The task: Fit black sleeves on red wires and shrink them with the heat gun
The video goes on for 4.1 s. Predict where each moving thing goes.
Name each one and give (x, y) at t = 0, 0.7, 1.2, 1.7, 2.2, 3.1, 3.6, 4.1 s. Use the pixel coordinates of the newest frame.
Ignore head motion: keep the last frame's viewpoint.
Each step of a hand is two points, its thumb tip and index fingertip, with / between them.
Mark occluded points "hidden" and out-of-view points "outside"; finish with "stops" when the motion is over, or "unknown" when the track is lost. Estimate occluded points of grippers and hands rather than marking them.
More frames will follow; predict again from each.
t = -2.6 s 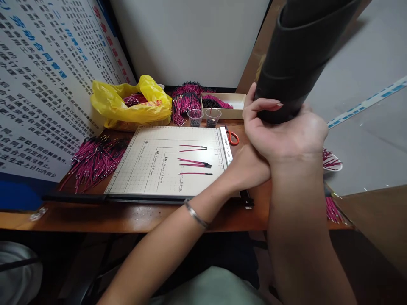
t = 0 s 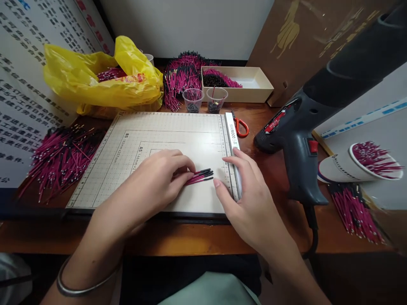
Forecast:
left hand: (191, 170)/(195, 175) (191, 171)/(193, 177) (192, 173)/(192, 176) (191, 171)/(186, 174) (191, 170)/(191, 176) (191, 182)/(199, 186) (191, 172)/(193, 175) (193, 174)/(191, 177)
right hand: (218, 178)/(220, 160) (216, 184)/(210, 174) (219, 183)/(214, 178) (221, 181)/(217, 172) (216, 179)/(217, 173) (203, 184)/(205, 183) (219, 183)/(213, 179) (219, 182)/(215, 182)

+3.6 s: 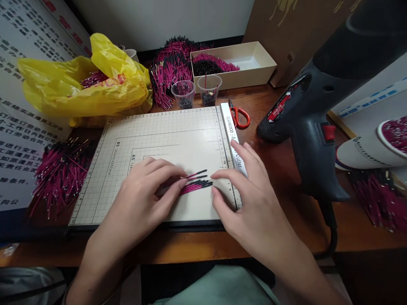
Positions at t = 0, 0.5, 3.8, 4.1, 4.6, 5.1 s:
left hand: (185, 178)/(189, 180) (189, 180)/(188, 182) (78, 93)/(85, 106) (21, 115)/(27, 131) (51, 156)/(45, 162) (56, 156)/(55, 161)
right hand: (218, 186)/(211, 182) (217, 186)/(213, 185) (224, 184)/(224, 176) (223, 185)/(223, 177) (218, 186)/(221, 174) (215, 184)/(219, 175)

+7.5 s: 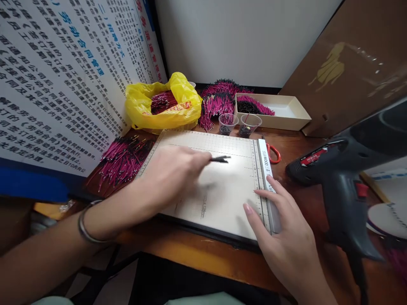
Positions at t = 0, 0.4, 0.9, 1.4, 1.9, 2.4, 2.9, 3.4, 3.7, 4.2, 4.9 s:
bunch of red wires with black sleeves: (213, 159) (222, 187) (223, 186) (225, 186) (227, 188) stops
left hand: (202, 160)/(200, 165) (217, 193)/(222, 179) (213, 186)/(217, 181) (221, 199)/(229, 186) (225, 198)/(231, 182) (228, 206)/(226, 183) (225, 207)/(225, 192) (229, 207)/(225, 187) (228, 206)/(226, 187) (224, 182)/(223, 188) (226, 183)/(223, 189)
right hand: (248, 203)/(252, 193) (247, 205)/(251, 193) (247, 207)/(242, 198) (244, 207)/(242, 189) (240, 206)/(240, 187) (240, 208)/(240, 188) (240, 208)/(237, 189) (242, 206)/(235, 188) stops

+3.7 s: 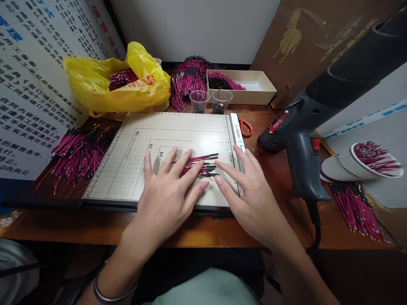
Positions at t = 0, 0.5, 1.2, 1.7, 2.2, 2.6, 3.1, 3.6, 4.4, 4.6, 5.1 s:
bunch of red wires with black sleeves: (201, 165) (205, 167) (205, 166) (206, 166) (208, 166) (207, 167) (211, 166) (204, 165) stops
left hand: (204, 180)/(203, 163) (199, 158)/(199, 164) (202, 159)/(200, 166) (203, 156)/(202, 164) (212, 166)/(213, 170) (215, 170)/(218, 174) (213, 162)/(215, 166) (200, 172)/(199, 176) (203, 175)/(203, 181) (203, 173)/(203, 178) (205, 177)/(204, 183)
right hand: (218, 177)/(212, 163) (220, 175)/(215, 163) (219, 176)/(214, 162) (223, 173)/(216, 159) (229, 167)/(225, 170) (231, 167)/(225, 170) (225, 176)/(216, 161) (221, 179)/(218, 176) (225, 179)/(216, 176) (224, 179)/(213, 177) (224, 178)/(216, 175)

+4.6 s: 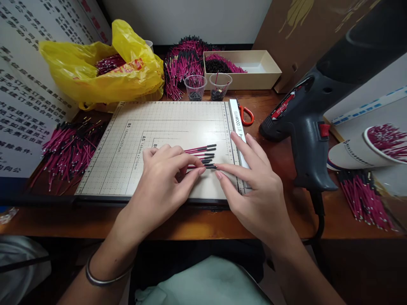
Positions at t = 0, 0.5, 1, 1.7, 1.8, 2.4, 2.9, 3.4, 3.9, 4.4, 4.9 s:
left hand: (199, 165)/(200, 170) (201, 170)/(201, 176) (193, 171)/(195, 172) (197, 173)/(203, 176) (198, 173)/(201, 172) (191, 171)/(194, 170) (191, 170)/(193, 170) (197, 169)/(204, 173) (203, 177)/(205, 181) (192, 173)/(197, 175) (186, 169)/(196, 175)
right hand: (221, 170)/(211, 168) (221, 170)/(214, 167) (221, 168)/(215, 171) (218, 171)/(214, 174) (221, 169)/(216, 172) (221, 166)/(213, 166) (217, 172)/(212, 175) (218, 172)/(217, 176) (218, 178)/(213, 183) (223, 175)/(221, 180) (223, 177)/(222, 182)

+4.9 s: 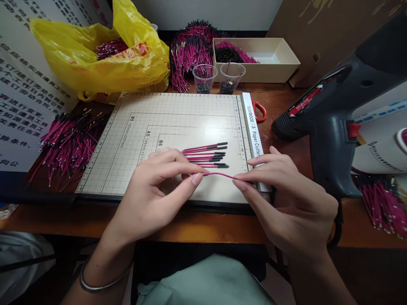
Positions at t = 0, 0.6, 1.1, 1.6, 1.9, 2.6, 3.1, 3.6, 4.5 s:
single red wire with black sleeve: (218, 173) (218, 174) (217, 175) (216, 175) (216, 177) (219, 180) (217, 179) (218, 180) (218, 183)
left hand: (196, 170)/(208, 177) (195, 171)/(208, 179) (195, 171)/(205, 181) (197, 174)/(209, 182) (197, 176)/(209, 181) (200, 177)/(214, 184) (199, 178)/(211, 185) (206, 180)/(216, 191) (205, 180)/(216, 189)
right hand: (237, 180)/(238, 187) (238, 179)/(238, 185) (235, 180)/(237, 186) (236, 180)/(238, 187) (235, 183)/(236, 190) (236, 183)/(238, 191) (234, 183)/(234, 190) (233, 182)/(229, 189) (230, 185)/(228, 191)

